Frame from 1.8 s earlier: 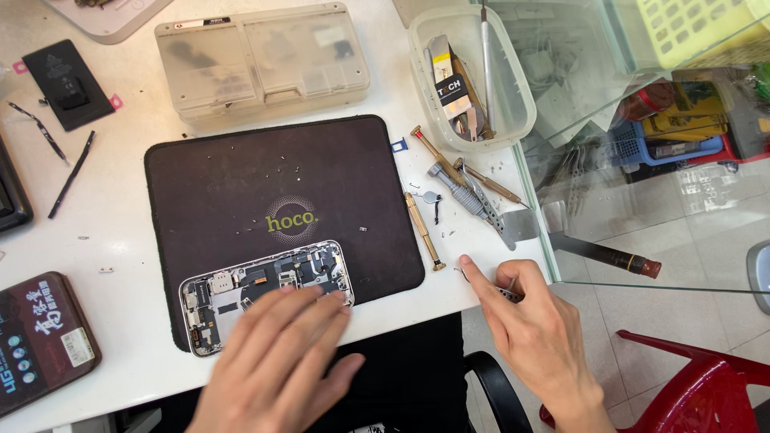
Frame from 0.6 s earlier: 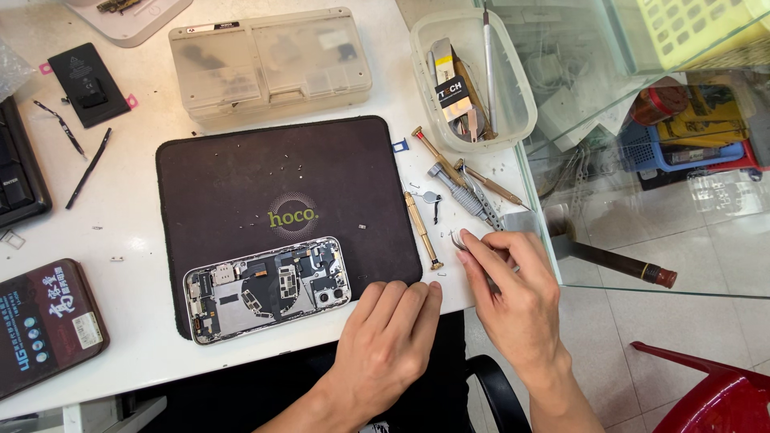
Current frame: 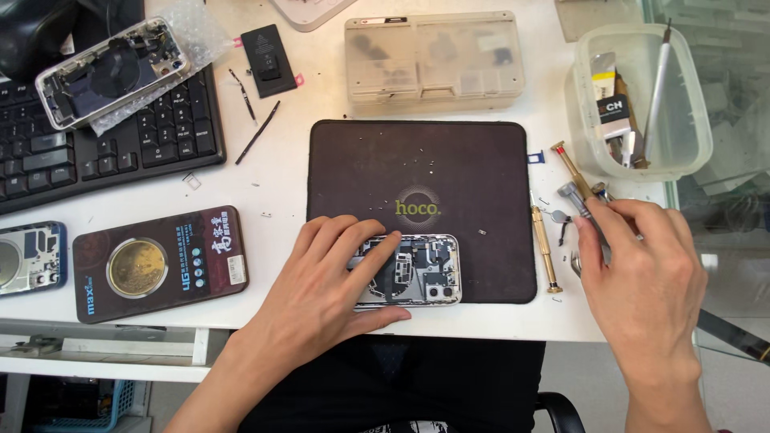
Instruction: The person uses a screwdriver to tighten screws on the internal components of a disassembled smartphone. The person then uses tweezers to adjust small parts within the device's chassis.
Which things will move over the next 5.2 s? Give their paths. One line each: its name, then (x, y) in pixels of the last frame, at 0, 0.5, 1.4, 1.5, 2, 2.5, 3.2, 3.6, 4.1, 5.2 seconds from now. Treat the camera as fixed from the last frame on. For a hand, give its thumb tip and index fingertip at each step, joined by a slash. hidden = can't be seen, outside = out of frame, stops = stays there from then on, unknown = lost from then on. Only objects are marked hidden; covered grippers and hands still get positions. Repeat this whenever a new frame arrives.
opened smartphone chassis with silver frame: (385, 271) (380, 269) (387, 254) (387, 255) (386, 257) (383, 259) (376, 262) (372, 260) stops
silver ribbed precision screwdriver: (582, 207) (572, 208) (447, 269) (444, 269) (434, 271) (438, 280) (411, 258) (405, 260) stops
left hand: (405, 314)/(391, 236) (403, 313)/(395, 242) (398, 306)/(406, 221) (397, 310)/(405, 218) (404, 306)/(406, 226) (404, 310)/(408, 226) (396, 308)/(403, 232) stops
right hand: (584, 225)/(594, 202) (574, 232)/(583, 200) (432, 271)/(456, 267) (432, 271)/(453, 264) (427, 273)/(443, 269) (431, 273)/(448, 257) (414, 288)/(414, 275) (419, 278)/(409, 265) stops

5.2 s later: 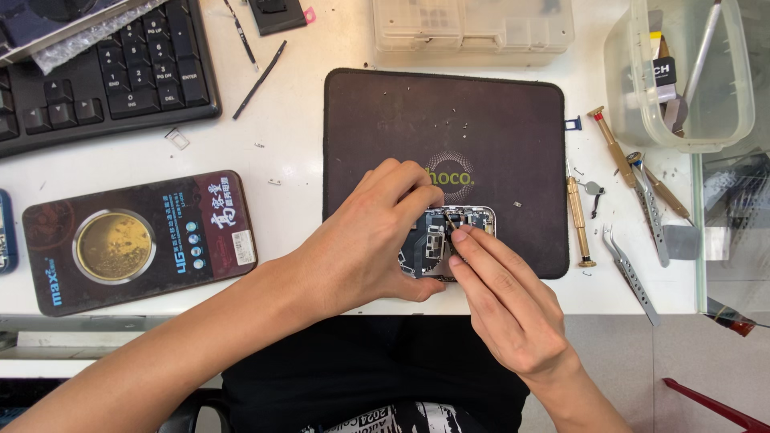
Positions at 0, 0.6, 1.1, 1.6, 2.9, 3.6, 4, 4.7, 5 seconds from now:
silver ribbed precision screwdriver: (457, 242) (454, 239) (472, 235) (462, 231) (652, 223) (499, 208) (487, 209) (493, 218) (633, 202)
left hand: (434, 291)/(440, 204) (431, 285)/(438, 203) (432, 289)/(436, 199) (434, 288)/(438, 196) (433, 294)/(437, 184) (432, 293)/(429, 210) (434, 296)/(426, 219) (434, 292)/(429, 211) (433, 294)/(428, 212)
right hand: (465, 260)/(458, 249) (466, 255)/(450, 246) (470, 244)/(479, 232) (474, 243)/(469, 233) (666, 209)/(618, 221) (457, 212)/(453, 195) (451, 211)/(452, 200) (466, 214)/(461, 198) (662, 156)/(584, 154)

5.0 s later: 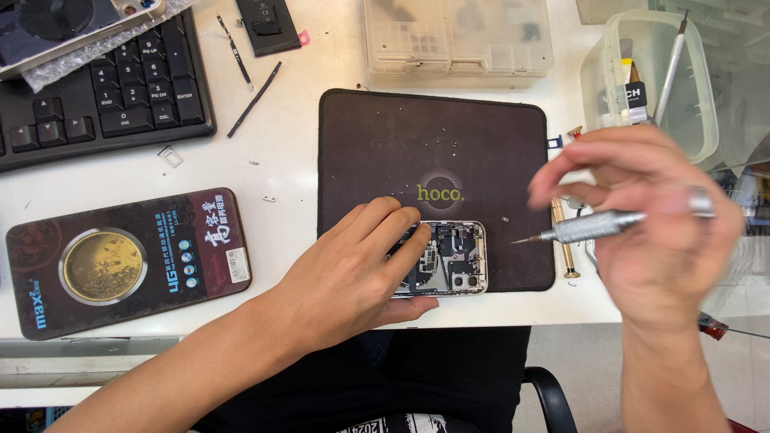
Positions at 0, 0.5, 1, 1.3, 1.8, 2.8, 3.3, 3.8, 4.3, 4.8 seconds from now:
silver ribbed precision screwdriver: (611, 224) (521, 234) (512, 231) (511, 233) (518, 239) (469, 224) (441, 227) (437, 233) (434, 234) (480, 217)
left hand: (428, 310)/(422, 231) (429, 308)/(427, 231) (430, 310)/(425, 231) (432, 309)/(427, 232) (434, 310)/(429, 234) (431, 312)/(427, 212) (431, 314)/(432, 203) (430, 313)/(427, 200) stops
right hand: (634, 183)/(566, 179) (498, 229)/(557, 192) (486, 225)/(536, 194) (485, 227)/(533, 194) (491, 234)/(539, 206) (449, 232)/(441, 216) (445, 238)/(452, 216) (446, 242)/(455, 218) (443, 247)/(457, 223) (476, 227)/(477, 197)

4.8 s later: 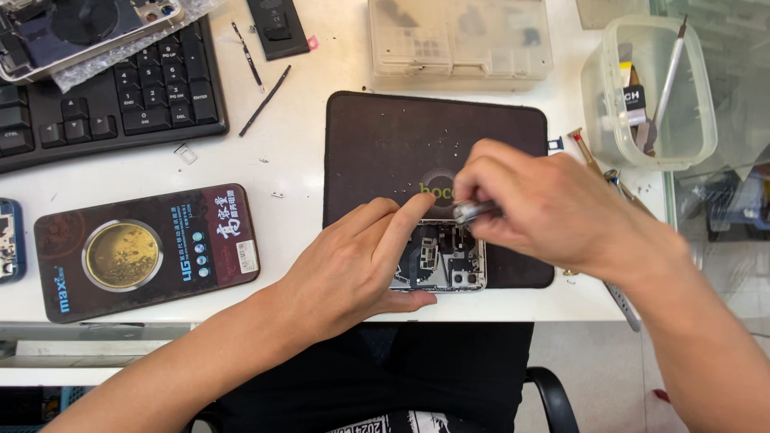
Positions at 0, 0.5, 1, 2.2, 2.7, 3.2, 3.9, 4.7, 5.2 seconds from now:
silver ribbed precision screwdriver: (476, 212) (495, 195) (628, 233) (494, 260) (465, 264) (475, 278) (476, 283) (467, 258) (468, 256)
left hand: (425, 304)/(425, 194) (428, 305)/(429, 196) (430, 304)/(435, 210) (440, 299)/(437, 227) (431, 296)/(439, 212) (436, 294)/(444, 211) (437, 288)/(449, 212) (434, 297)/(446, 216) (434, 300)/(444, 217)
right hand: (473, 222)/(474, 193) (483, 206)/(482, 189) (671, 204)/(599, 190) (480, 259)/(510, 248) (465, 274)/(470, 265) (467, 275)/(461, 258) (470, 276)/(462, 260) (473, 269)/(469, 254) (465, 267)/(467, 255)

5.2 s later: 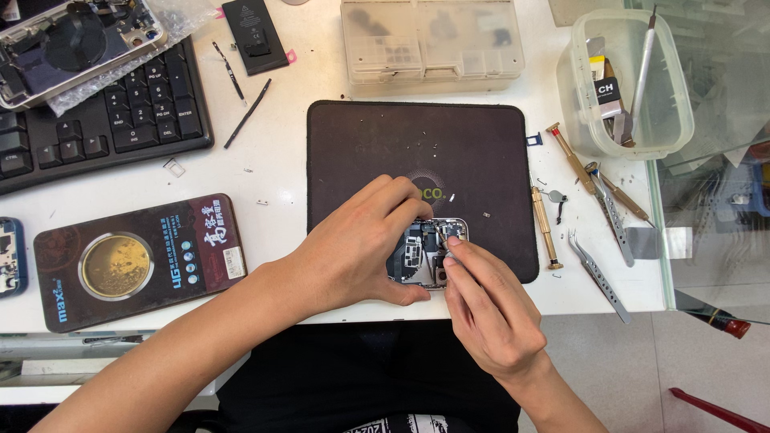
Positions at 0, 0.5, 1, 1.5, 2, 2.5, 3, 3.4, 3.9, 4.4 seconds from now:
silver ribbed precision screwdriver: (450, 255) (453, 252) (453, 253) (566, 265) (478, 211) (478, 211) (454, 218) (448, 220) (475, 208) (465, 224)
left hand: (421, 300)/(426, 218) (419, 301)/(425, 217) (419, 299)/(425, 216) (416, 301)/(427, 200) (422, 300)/(419, 208) (416, 301)/(413, 202) (415, 303)/(416, 203) (420, 299)/(415, 198) (421, 298)/(411, 191) (420, 300)/(411, 192)
right hand: (450, 266)/(448, 253) (451, 260)/(454, 253) (447, 260)/(450, 251) (549, 257)/(636, 210) (434, 218)/(432, 205) (438, 219)/(432, 207) (434, 227)/(438, 210) (435, 228)/(449, 210) (446, 218)/(450, 205) (432, 229)/(441, 216)

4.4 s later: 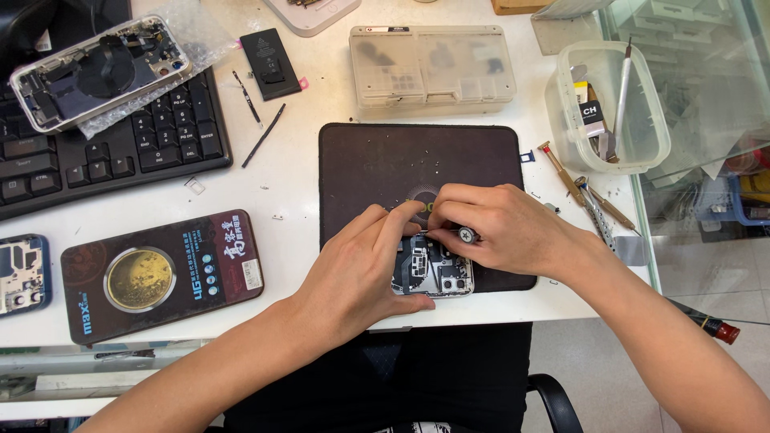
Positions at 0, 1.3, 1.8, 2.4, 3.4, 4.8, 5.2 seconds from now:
silver ribbed precision screwdriver: (466, 235) (467, 229) (462, 238) (458, 239) (489, 221) (531, 230) (483, 237)
left hand: (425, 307)/(416, 205) (425, 304)/(413, 199) (423, 307)/(413, 203) (423, 307)/(414, 203) (425, 310)/(412, 201) (426, 301)/(417, 233) (426, 302)/(417, 236)
right hand: (435, 239)/(443, 227) (440, 235)/(443, 220) (435, 240)/(443, 228) (433, 239)/(439, 226) (457, 221)/(462, 207) (568, 213)/(521, 220) (466, 244)/(496, 213)

